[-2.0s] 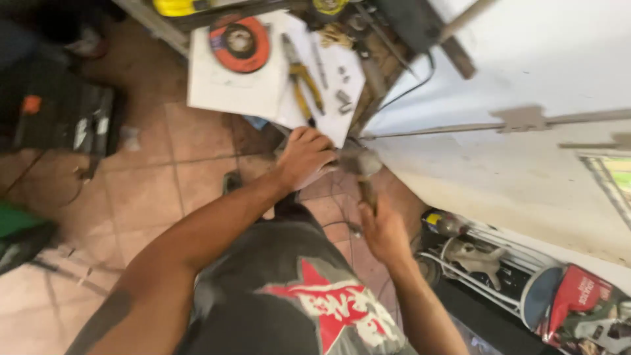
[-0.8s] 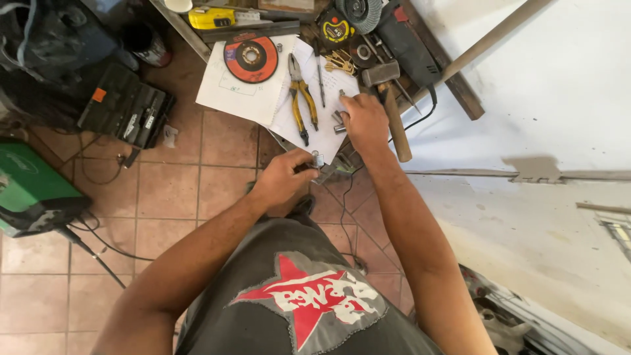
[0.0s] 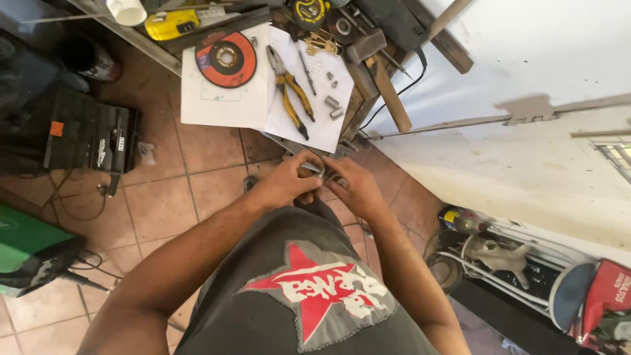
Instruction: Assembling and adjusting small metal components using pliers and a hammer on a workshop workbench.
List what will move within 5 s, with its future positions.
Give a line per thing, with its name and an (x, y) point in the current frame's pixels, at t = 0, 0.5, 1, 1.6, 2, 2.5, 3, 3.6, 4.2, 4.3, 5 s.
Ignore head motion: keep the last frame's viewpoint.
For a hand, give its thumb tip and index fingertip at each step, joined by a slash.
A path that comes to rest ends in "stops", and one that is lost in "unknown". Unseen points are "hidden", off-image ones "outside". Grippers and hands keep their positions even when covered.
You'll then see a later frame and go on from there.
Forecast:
wooden-handled hammer: (381, 77) (381, 77) (381, 77) (381, 77) (381, 77) (381, 77) (381, 77) (390, 112) (376, 185) (380, 183) (382, 118)
metal pin assembly: (312, 170) (328, 171) (333, 165) (336, 171) (333, 170) (335, 170) (335, 169) (335, 173) (338, 176) (333, 170) (333, 168)
left hand: (320, 181)/(323, 166) (330, 171)/(329, 160) (337, 173)/(333, 164) (340, 176)/(334, 166) (339, 175)/(334, 165) (340, 175)/(334, 165) (341, 176)/(335, 167) (338, 177)/(334, 168) (341, 177)/(335, 168) (341, 177)/(335, 167) (340, 170)/(332, 161)
right hand: (327, 183)/(323, 158) (334, 169)/(332, 165) (326, 85)/(335, 74) (344, 175)/(340, 167) (340, 174)/(339, 170) (340, 175)/(336, 165) (375, 123)/(396, 102) (380, 134)/(383, 125) (371, 204)/(380, 193) (374, 206)/(384, 194) (384, 138)/(394, 122)

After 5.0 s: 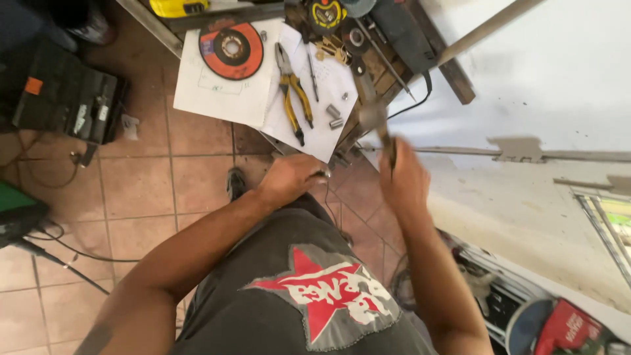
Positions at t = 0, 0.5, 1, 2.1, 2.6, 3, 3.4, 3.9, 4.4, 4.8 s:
wooden-handled hammer: (381, 133) (376, 76) (380, 84) stops
yellow-handled pliers: (291, 87) (291, 87) (291, 87) (291, 87) (291, 87) (292, 83) (320, 100) (318, 112) (320, 133) (319, 135)
metal pin assembly: (323, 175) (351, 130) (331, 168) (341, 174) (309, 138) (261, 80) (259, 54) (303, 93) (313, 123) (309, 119)
left hand: (330, 178)/(324, 168) (356, 145)/(356, 134) (337, 174)/(354, 165) (333, 174)/(334, 169) (315, 140)/(318, 134) (261, 84)/(272, 92) (258, 60)/(258, 76) (294, 93)/(298, 90) (310, 118)/(300, 117) (313, 118)/(294, 118)
right hand: (379, 154)/(392, 139) (368, 115)/(372, 102) (344, 175)/(347, 167) (339, 177)/(347, 163) (321, 155)/(318, 145) (290, 111)/(307, 94) (291, 93)/(316, 76) (314, 130)/(328, 72) (305, 122)/(324, 95) (308, 134)/(320, 111)

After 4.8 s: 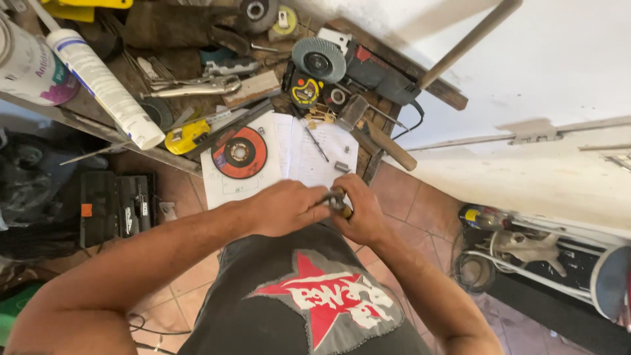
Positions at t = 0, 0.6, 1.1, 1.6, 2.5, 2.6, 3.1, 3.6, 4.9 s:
yellow-handled pliers: (339, 202) (334, 169) (334, 175) (350, 159) (357, 165) (348, 173) (336, 182) (341, 177) (344, 166)
silver locking pliers: (195, 88) (195, 88) (195, 88) (195, 88) (288, 170) (290, 176) (310, 183) (315, 174) (296, 173)
metal pin assembly: (327, 199) (323, 159) (323, 157) (336, 146) (346, 137) (336, 150) (322, 160) (326, 157) (328, 167)
left hand: (331, 206)/(314, 205) (321, 168)/(308, 162) (328, 178)/(312, 178) (293, 162)/(285, 149) (279, 195)/(292, 183) (282, 204)/(302, 179) (311, 206)/(320, 179) (314, 194)/(321, 180) (290, 198)/(296, 191)
right hand: (330, 207)/(334, 186) (326, 184)/(331, 168) (333, 191)/(338, 176) (341, 175)/(347, 158) (338, 181)/(350, 158) (332, 191)/(345, 167) (320, 198)/(332, 187) (326, 194)/(341, 172) (364, 146)/(354, 134)

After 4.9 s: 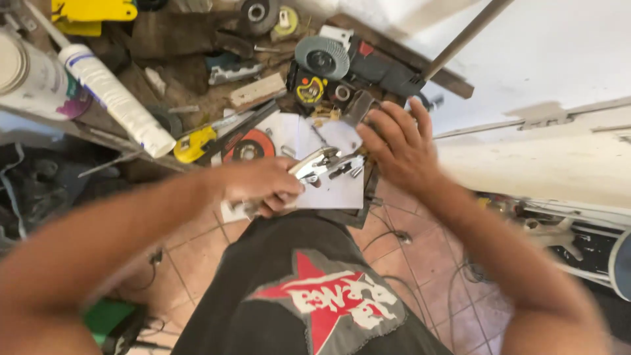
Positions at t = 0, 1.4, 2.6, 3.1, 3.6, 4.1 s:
yellow-handled pliers: (353, 161) (338, 203) (354, 166) (367, 166) (337, 190) (341, 186)
silver locking pliers: (306, 171) (291, 203) (332, 173) (336, 165) (314, 166) (319, 165)
metal pin assembly: (337, 162) (323, 201) (334, 148) (339, 143) (313, 149) (317, 158)
left hand: (301, 195)/(307, 187) (294, 219)/(288, 212) (331, 195)/(336, 168) (336, 186)/(337, 160) (311, 178)/(309, 153) (314, 165)/(314, 139)
right hand: (371, 139)/(361, 128) (345, 172)/(344, 174) (344, 182)/(354, 137) (357, 178)/(375, 135) (334, 218)/(326, 189) (333, 218)/(330, 178)

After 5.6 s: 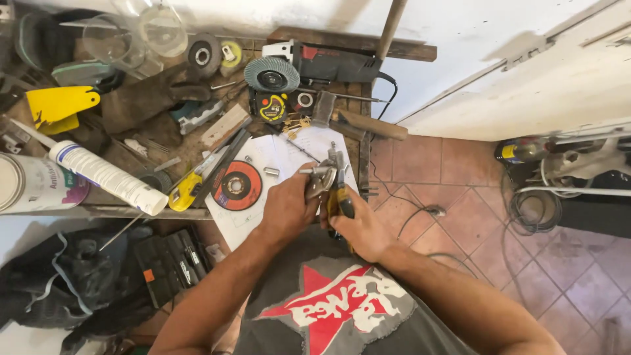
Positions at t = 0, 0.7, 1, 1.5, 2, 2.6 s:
yellow-handled pliers: (339, 192) (352, 157) (345, 165) (324, 198) (323, 197) (335, 156)
silver locking pliers: (319, 180) (316, 182) (285, 197) (226, 193) (270, 164) (302, 179)
metal pin assembly: (315, 171) (321, 145) (324, 172) (281, 205) (293, 200) (301, 144)
left hand: (317, 194)/(310, 170) (328, 214)/(327, 220) (264, 221)/(270, 226) (144, 147)/(174, 159) (233, 103)/(248, 121) (322, 214)/(323, 211)
right hand: (330, 223)/(327, 198) (346, 167)/(352, 139) (349, 169)/(349, 149) (332, 218)/(322, 192) (331, 231)/(318, 208) (337, 175)/(337, 144)

